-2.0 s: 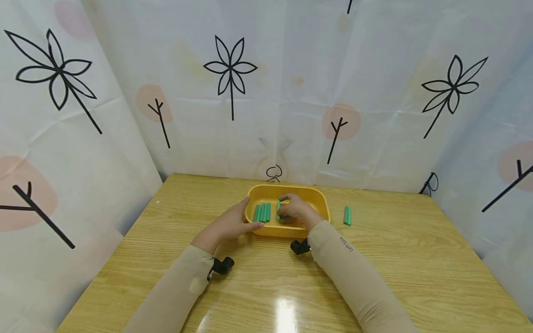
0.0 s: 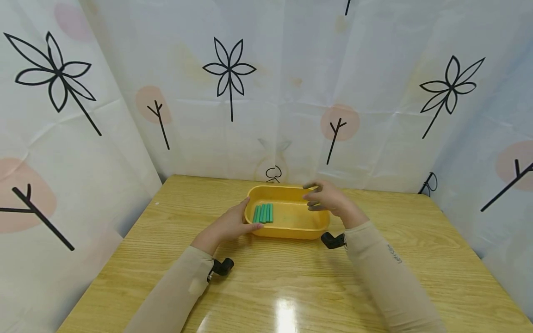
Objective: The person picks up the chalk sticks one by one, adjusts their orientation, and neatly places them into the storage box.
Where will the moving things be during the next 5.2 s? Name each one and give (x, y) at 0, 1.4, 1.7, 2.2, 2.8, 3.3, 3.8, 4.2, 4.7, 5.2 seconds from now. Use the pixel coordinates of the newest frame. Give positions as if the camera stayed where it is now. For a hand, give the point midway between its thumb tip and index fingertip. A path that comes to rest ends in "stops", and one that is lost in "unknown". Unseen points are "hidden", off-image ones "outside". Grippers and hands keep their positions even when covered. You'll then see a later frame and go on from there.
green chalk stick: (349, 217) (349, 217) (349, 217) (349, 217) (349, 216) (350, 217) (352, 221) (354, 222) (354, 214) (350, 202)
right hand: (302, 192) (343, 199) (348, 203) (351, 208) (350, 211) (349, 215) (351, 218) (353, 218) (351, 209) (348, 196)

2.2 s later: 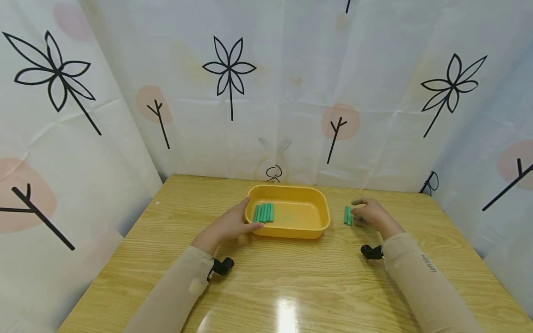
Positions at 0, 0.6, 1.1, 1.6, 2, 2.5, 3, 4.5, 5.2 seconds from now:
green chalk stick: (350, 216) (349, 216) (350, 217) (353, 220) (355, 221) (354, 214) (351, 202) (304, 187) (290, 198)
right hand: (352, 208) (351, 211) (350, 214) (352, 218) (354, 218) (351, 209) (349, 196) (302, 183) (288, 193)

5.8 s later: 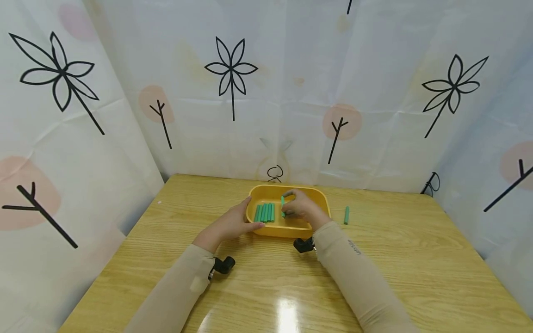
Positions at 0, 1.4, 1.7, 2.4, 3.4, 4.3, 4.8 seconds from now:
right hand: (281, 203) (283, 203) (288, 199) (304, 190) (334, 192) (347, 205) (349, 210)

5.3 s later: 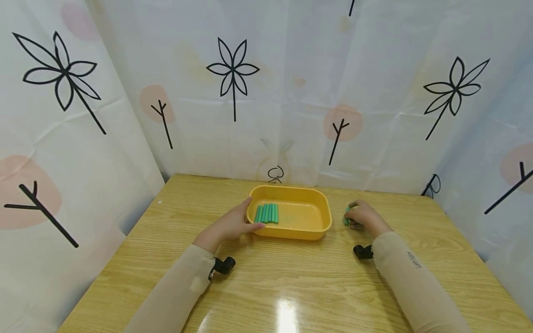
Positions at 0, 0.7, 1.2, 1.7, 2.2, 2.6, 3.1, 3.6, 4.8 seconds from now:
green chalk stick: (347, 216) (346, 218) (349, 214) (349, 205) (343, 199) (331, 192) (312, 191) (297, 199) (284, 211)
right hand: (348, 211) (346, 214) (348, 211) (348, 200) (340, 192) (329, 187) (310, 185) (294, 192) (282, 208)

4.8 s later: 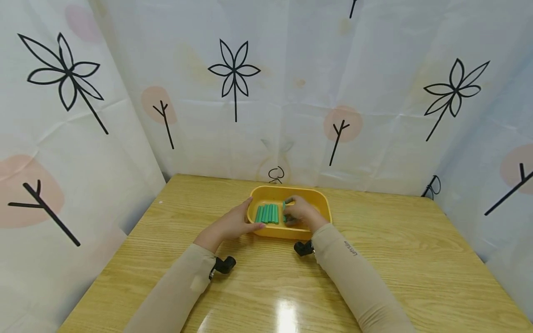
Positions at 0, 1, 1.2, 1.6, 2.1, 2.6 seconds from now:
right hand: (282, 208) (283, 207) (283, 206) (286, 204) (297, 202) (307, 203)

